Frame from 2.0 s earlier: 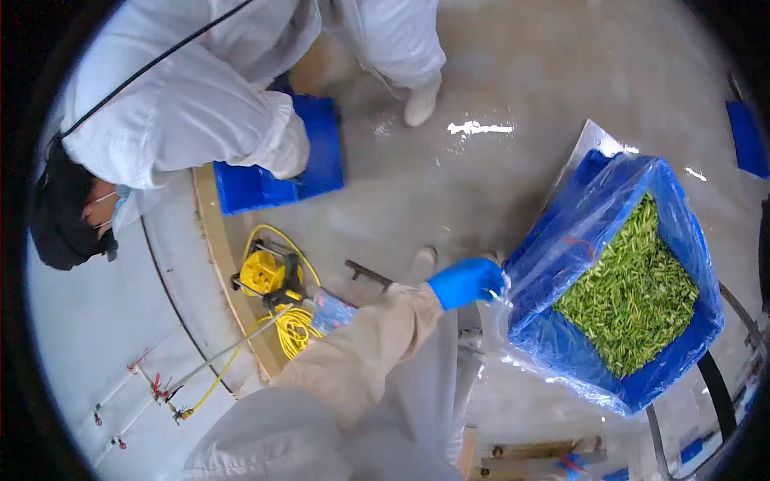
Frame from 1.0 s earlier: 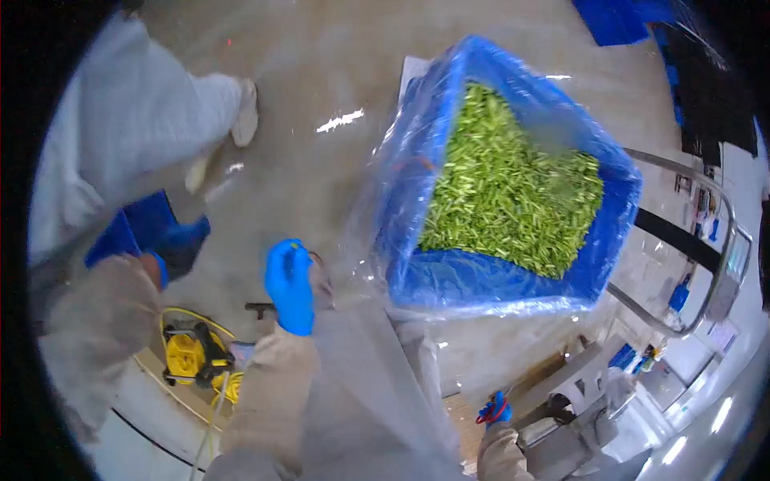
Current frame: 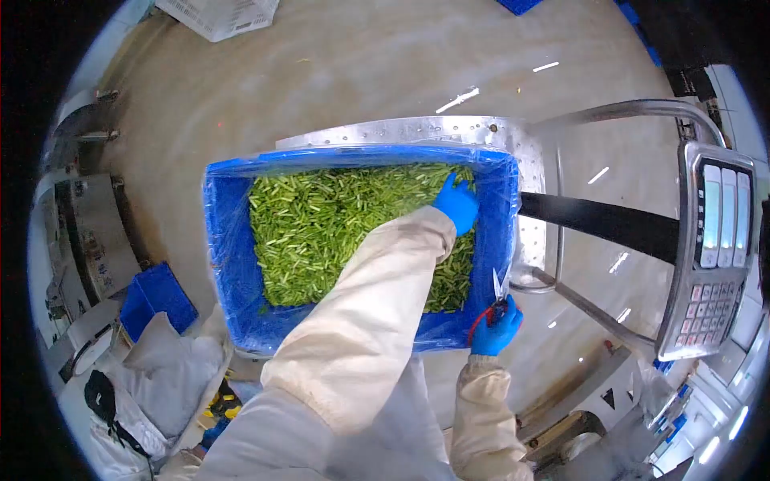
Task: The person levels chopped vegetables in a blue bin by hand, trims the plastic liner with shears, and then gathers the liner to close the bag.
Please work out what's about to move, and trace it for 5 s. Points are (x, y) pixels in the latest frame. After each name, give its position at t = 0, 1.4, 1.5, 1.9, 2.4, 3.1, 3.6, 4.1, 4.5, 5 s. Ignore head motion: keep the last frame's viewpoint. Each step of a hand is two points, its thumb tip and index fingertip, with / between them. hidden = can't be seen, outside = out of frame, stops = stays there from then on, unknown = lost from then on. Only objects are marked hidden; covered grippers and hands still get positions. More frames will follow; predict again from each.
red-handled scissors: (496, 307) (497, 306) (497, 304) (496, 308) (425, 335) (355, 343) (410, 334) (473, 341) (471, 340) (454, 340)
left hand: (470, 217)/(471, 205) (334, 239)/(335, 235) (345, 227)/(343, 225) (334, 250)/(334, 248) (314, 275)/(321, 270) (310, 311)/(321, 302) (293, 226)/(291, 210) (301, 294)/(306, 289) (329, 245)/(333, 241) (321, 288)/(321, 283)
right hand: (496, 312)/(511, 298) (487, 300)/(508, 293) (487, 300)/(508, 293) (487, 299)/(507, 293) (418, 337)/(419, 316) (348, 349)/(342, 333) (412, 328)/(403, 332) (478, 333)/(467, 327) (479, 333)/(465, 331) (458, 332)/(448, 332)

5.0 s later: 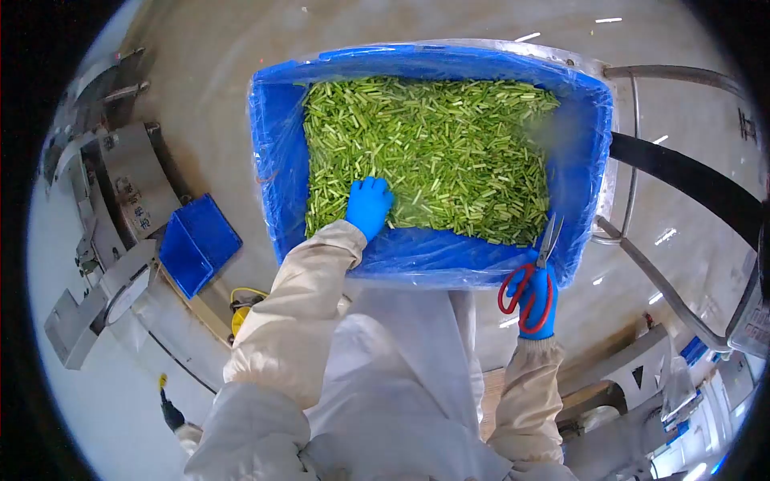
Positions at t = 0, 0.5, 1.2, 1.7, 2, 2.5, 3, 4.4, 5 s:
red-handled scissors: (534, 277) (435, 278) (508, 293) (512, 294) (514, 295) (518, 296) (519, 292) (504, 276) (485, 257)
left hand: (384, 207)/(385, 202) (390, 216)/(384, 210) (331, 225)/(329, 213) (453, 206)/(446, 181) (355, 207)/(355, 202) (339, 180)/(329, 168) (395, 137)/(373, 138) (446, 218)/(450, 211) (445, 162)/(446, 156)
right hand: (540, 268)/(528, 267) (421, 279)/(434, 255) (498, 285)/(498, 280) (504, 287)/(503, 286) (509, 288)/(507, 289) (514, 287)/(512, 288) (512, 289)/(510, 284) (489, 275)/(497, 264) (469, 253)/(479, 242)

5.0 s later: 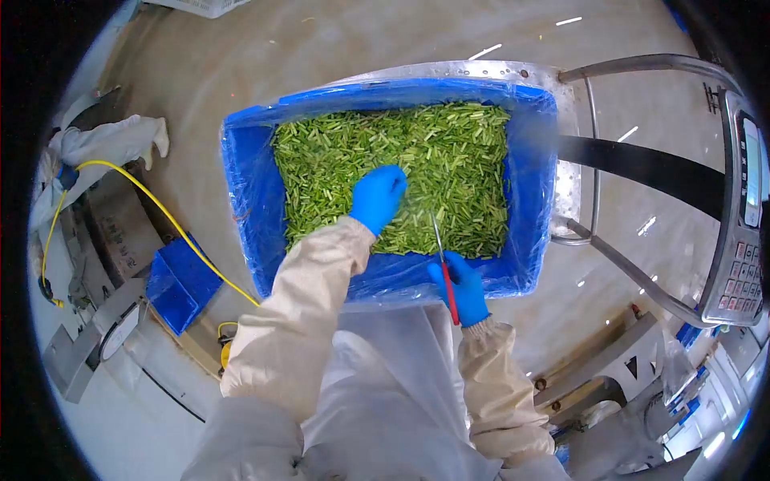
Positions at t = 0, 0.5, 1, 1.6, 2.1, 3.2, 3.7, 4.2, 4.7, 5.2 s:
red-handled scissors: (446, 272) (450, 275) (513, 266) (510, 265) (521, 268) (444, 277) (504, 278) (499, 281) (500, 281) (451, 276)
pile of chopped green vegetables: (397, 178) (397, 178) (397, 178) (402, 177) (403, 178) (381, 185) (396, 179) (395, 180) (395, 182) (389, 177)
left hand: (401, 188)/(401, 182) (386, 216)/(383, 201) (413, 146)/(413, 139) (432, 171)/(433, 167) (425, 176)/(426, 172) (360, 219)/(358, 209) (304, 160)/(302, 157) (339, 150)/(328, 154) (347, 171)/(339, 171) (370, 207)/(367, 202)
right hand: (430, 270)/(440, 258) (435, 271)/(439, 268) (511, 275)/(524, 253) (508, 274)/(523, 253) (513, 274)/(533, 255) (428, 280)/(432, 271) (509, 269)/(498, 267) (503, 274)/(493, 275) (502, 274)/(493, 276) (442, 275)/(453, 257)

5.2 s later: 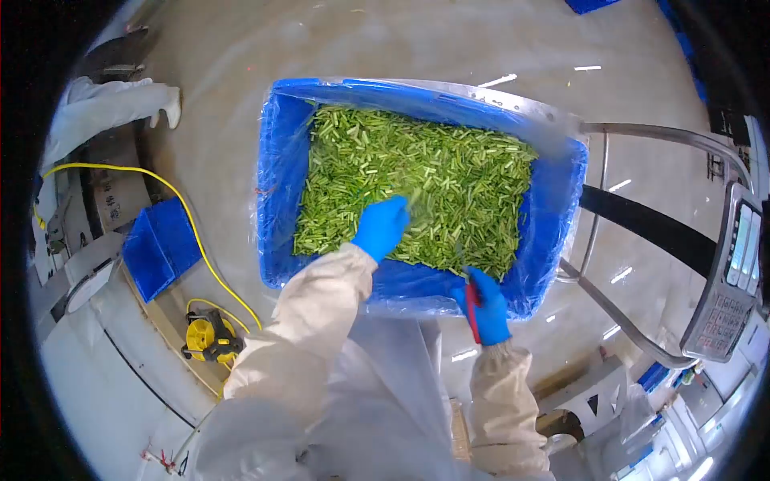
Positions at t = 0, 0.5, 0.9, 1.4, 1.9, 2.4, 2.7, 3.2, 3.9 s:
red-handled scissors: (469, 292) (466, 296) (491, 309) (492, 308) (494, 306) (495, 306) (492, 307) (485, 305) (527, 307)
left hand: (403, 212)/(400, 206) (433, 261)/(437, 253) (328, 224)/(329, 220) (431, 232)/(434, 217) (364, 228)/(357, 215) (344, 165)/(325, 156) (353, 156)/(342, 167) (484, 185)/(481, 173) (373, 144)/(368, 135)
right hand: (462, 290)/(473, 275) (453, 292)/(455, 293) (489, 302)/(487, 309) (494, 298)/(488, 305) (500, 295)/(489, 300) (497, 300)/(489, 303) (491, 302)/(484, 302) (483, 300)/(478, 300) (528, 302)/(521, 301)

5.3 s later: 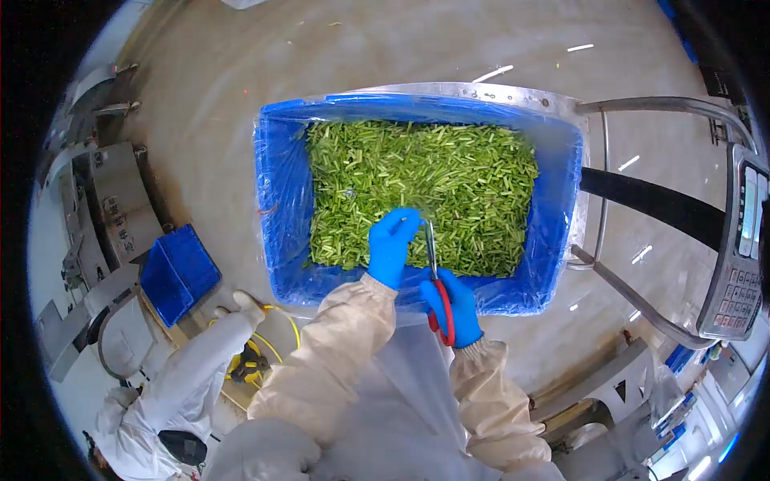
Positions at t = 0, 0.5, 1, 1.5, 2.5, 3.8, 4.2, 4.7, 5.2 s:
red-handled scissors: (437, 286) (445, 288) (436, 288) (481, 297) (457, 268) (470, 272) (499, 285) (507, 281) (485, 255)
left hand: (415, 219)/(417, 215) (410, 229)/(414, 227) (421, 241)/(419, 240) (435, 169)/(431, 165) (429, 224)/(430, 217) (449, 229)/(451, 221) (482, 158)/(482, 151) (478, 158)/(478, 156) (464, 198)/(466, 193)
right hand: (423, 287)/(427, 278) (433, 286)/(435, 277) (424, 285)/(425, 283) (473, 289)/(472, 293) (444, 265)/(452, 258) (455, 272)/(463, 267) (491, 278)/(489, 280) (496, 277)/(499, 270) (470, 251)/(475, 243)

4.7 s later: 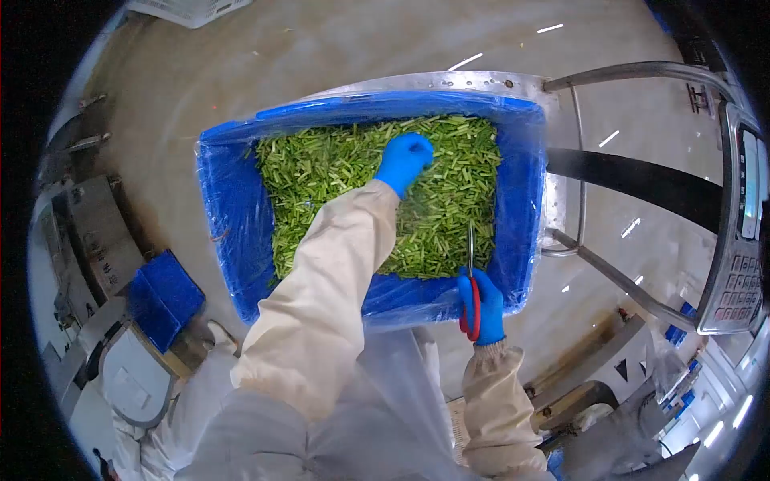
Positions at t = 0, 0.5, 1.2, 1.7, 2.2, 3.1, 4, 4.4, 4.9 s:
red-handled scissors: (472, 284) (446, 258) (465, 289) (479, 307) (471, 307) (472, 306) (393, 320) (399, 323) (416, 313)
pile of chopped green vegetables: (381, 195) (381, 195) (383, 198) (388, 199) (374, 198) (394, 200) (362, 209) (362, 209) (384, 201)
left hand: (428, 153)/(428, 151) (414, 200)/(416, 194) (301, 167)/(288, 152) (283, 133)/(276, 128) (396, 196)/(407, 187) (310, 170)/(304, 169) (351, 285)/(353, 277) (353, 292)/(351, 284) (288, 210)/(291, 205)
right hand: (458, 282)/(462, 273) (428, 256)/(434, 246) (459, 278)/(456, 288) (478, 307)/(472, 305) (469, 306)/(464, 303) (470, 303)/(465, 301) (380, 325)/(388, 300) (384, 327)/(389, 307) (403, 313)/(408, 308)

